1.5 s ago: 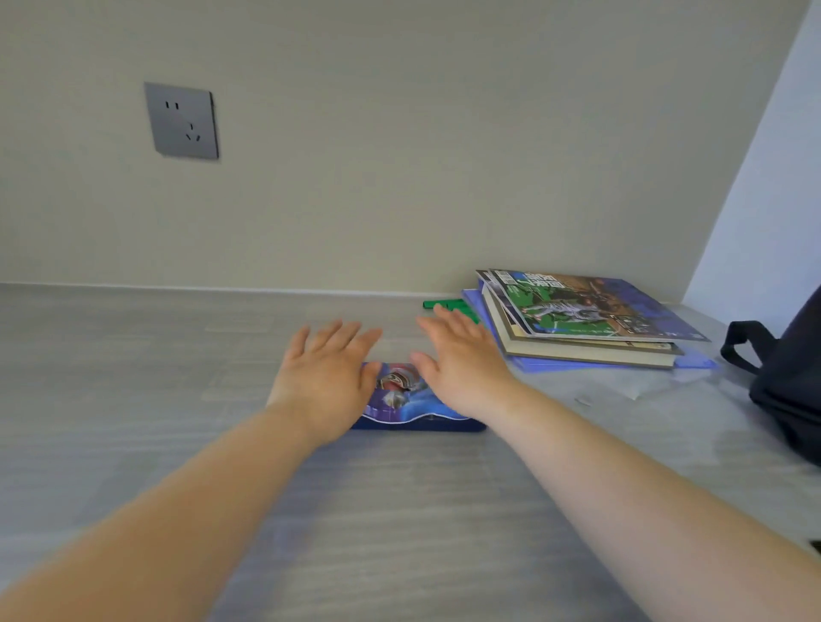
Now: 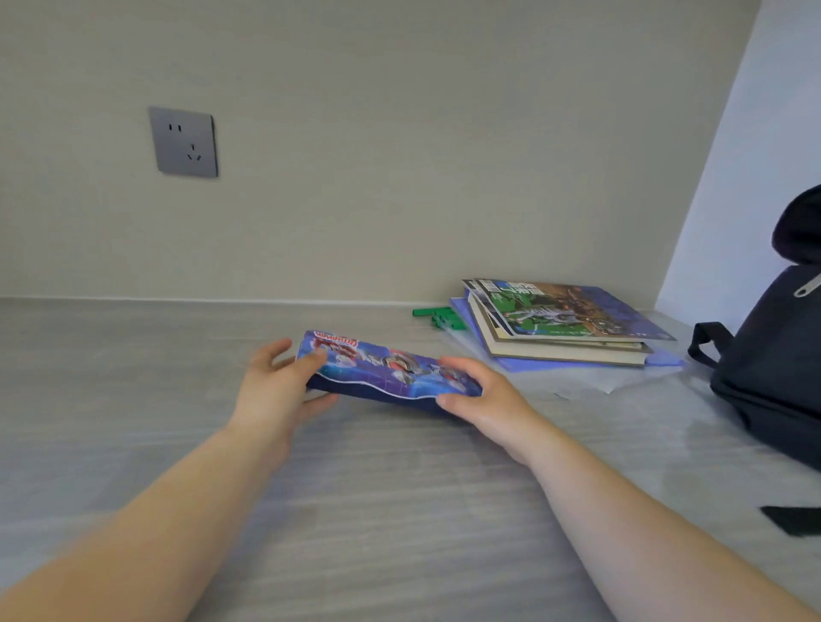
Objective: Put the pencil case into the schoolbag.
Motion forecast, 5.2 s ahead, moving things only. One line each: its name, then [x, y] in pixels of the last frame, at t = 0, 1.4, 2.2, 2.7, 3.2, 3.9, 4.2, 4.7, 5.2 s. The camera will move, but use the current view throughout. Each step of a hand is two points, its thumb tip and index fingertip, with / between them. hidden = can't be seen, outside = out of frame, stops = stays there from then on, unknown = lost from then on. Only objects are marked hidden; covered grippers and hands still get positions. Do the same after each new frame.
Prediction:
blue cartoon pencil case: [389, 373] outside outside outside outside [624, 422] [621, 438] [722, 392] [722, 392]
black backpack: [776, 353] [776, 353] outside outside outside stops
left hand: [322, 354]/[298, 340] [817, 295]/outside outside outside outside [590, 374]/[563, 354] [563, 402]/[543, 382] outside outside
right hand: [434, 396]/[433, 359] outside outside outside outside [705, 407]/[690, 373] [707, 409]/[684, 378] outside outside

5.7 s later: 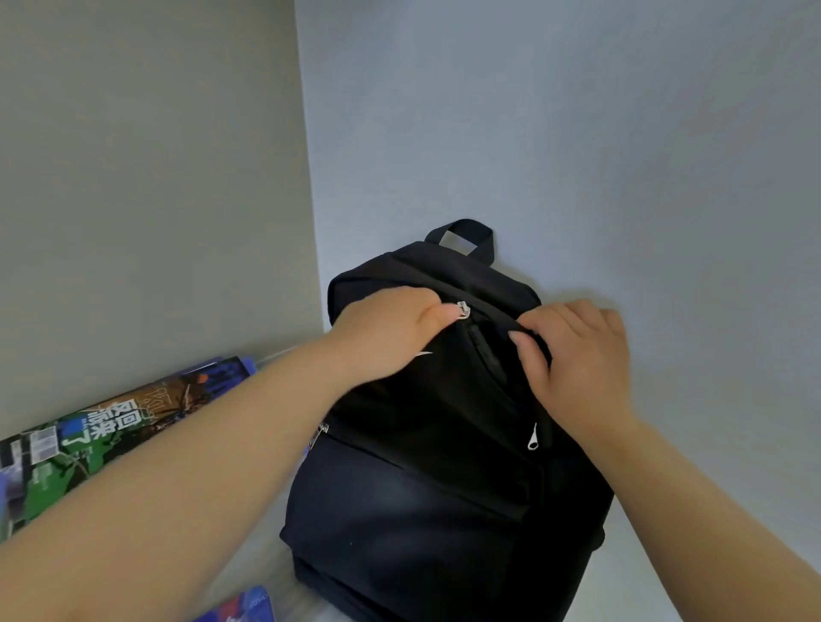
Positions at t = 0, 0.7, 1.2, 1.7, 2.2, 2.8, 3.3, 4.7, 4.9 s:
black backpack: [449, 430] [460, 428] [454, 428] [455, 423] [450, 430] [444, 406] [469, 419] [478, 380] [475, 392]
left hand: [457, 293]/[421, 327] [469, 313]/[448, 327] [365, 260]/[359, 282] [306, 341]/[319, 344] [325, 305]/[327, 335] [310, 272]/[310, 304] [294, 372]/[298, 382] [306, 324]/[314, 326] [300, 343]/[317, 335]
right hand: [516, 328]/[520, 330] [483, 313]/[483, 320] [522, 293]/[530, 307] [556, 255]/[566, 275] [497, 305]/[503, 244] [481, 138]/[477, 136] [516, 161]/[510, 163] [581, 193]/[621, 207] [606, 211]/[625, 238]

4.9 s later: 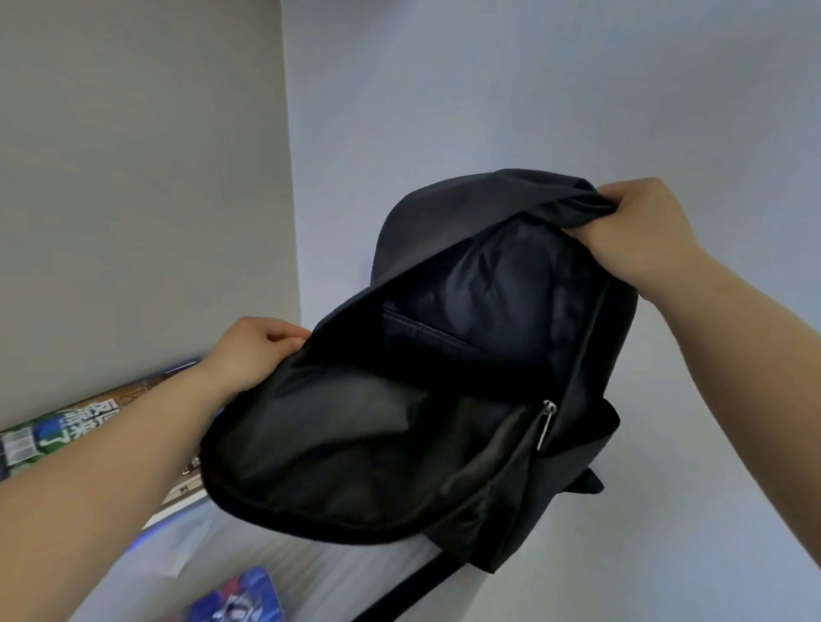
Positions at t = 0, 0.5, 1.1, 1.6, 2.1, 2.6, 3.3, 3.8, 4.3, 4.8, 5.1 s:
blue cartoon pencil case: [233, 601] [233, 601] [233, 601] outside outside outside [397, 387] [369, 400] [396, 343] [409, 246] [422, 241]
black backpack: [455, 378] [465, 375] [455, 378] [444, 396] [447, 394] [451, 407] [461, 403] [453, 387] [452, 385] [434, 375] [438, 376]
left hand: [300, 334]/[314, 327] [319, 322]/[326, 314] outside/[166, 580] outside/[175, 588] outside outside [400, 363]/[402, 383] [381, 373]/[375, 393] [402, 303]/[414, 284] [422, 219]/[417, 231] [426, 217]/[418, 224]
right hand: [565, 220]/[579, 241] [582, 220]/[572, 230] [538, 218]/[543, 229] [520, 232]/[520, 244] [520, 233]/[524, 243] [521, 236]/[516, 251] [533, 234]/[528, 258] [564, 221]/[536, 217] [557, 210]/[550, 212] [461, 353]/[461, 355] [481, 357]/[473, 340]

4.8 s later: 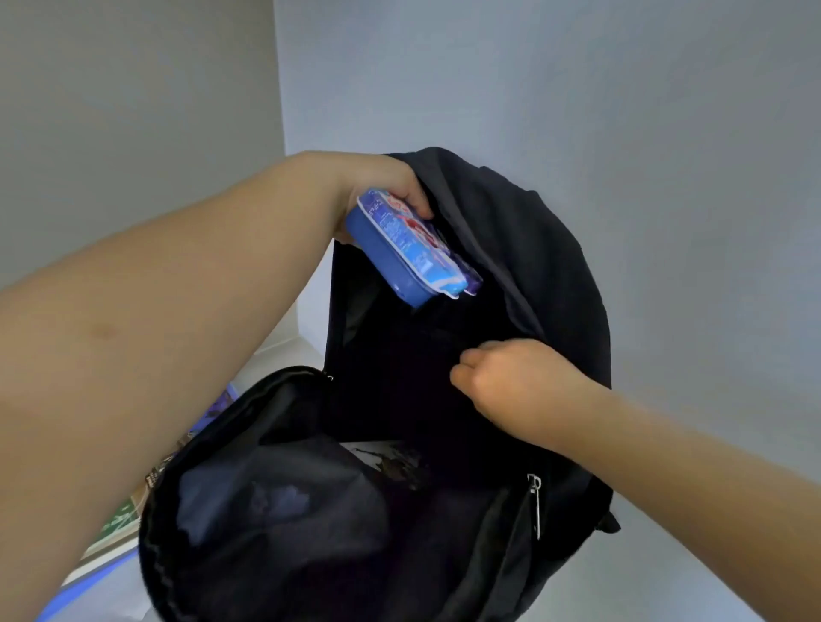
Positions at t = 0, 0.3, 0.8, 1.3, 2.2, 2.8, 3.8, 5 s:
blue cartoon pencil case: [410, 250] [424, 245] [425, 252] [424, 352] [472, 423] [462, 388] [467, 445] hidden
black backpack: [436, 410] [441, 406] [438, 409] [455, 411] [472, 419] [470, 413] [488, 438] [498, 395]
left hand: [427, 219]/[418, 235] [431, 217]/[421, 227] [428, 221]/[422, 236] [427, 317]/[439, 313] [454, 409]/[497, 353] [461, 380]/[480, 362] [396, 526]/[372, 527] [520, 253]/[498, 158]
right hand: [469, 383]/[470, 384] [492, 380]/[483, 357] [459, 417]/[443, 412] [572, 276]/[537, 255] [553, 286]/[525, 268] [546, 291]/[524, 278] [540, 289]/[522, 279] [577, 353]/[619, 376]

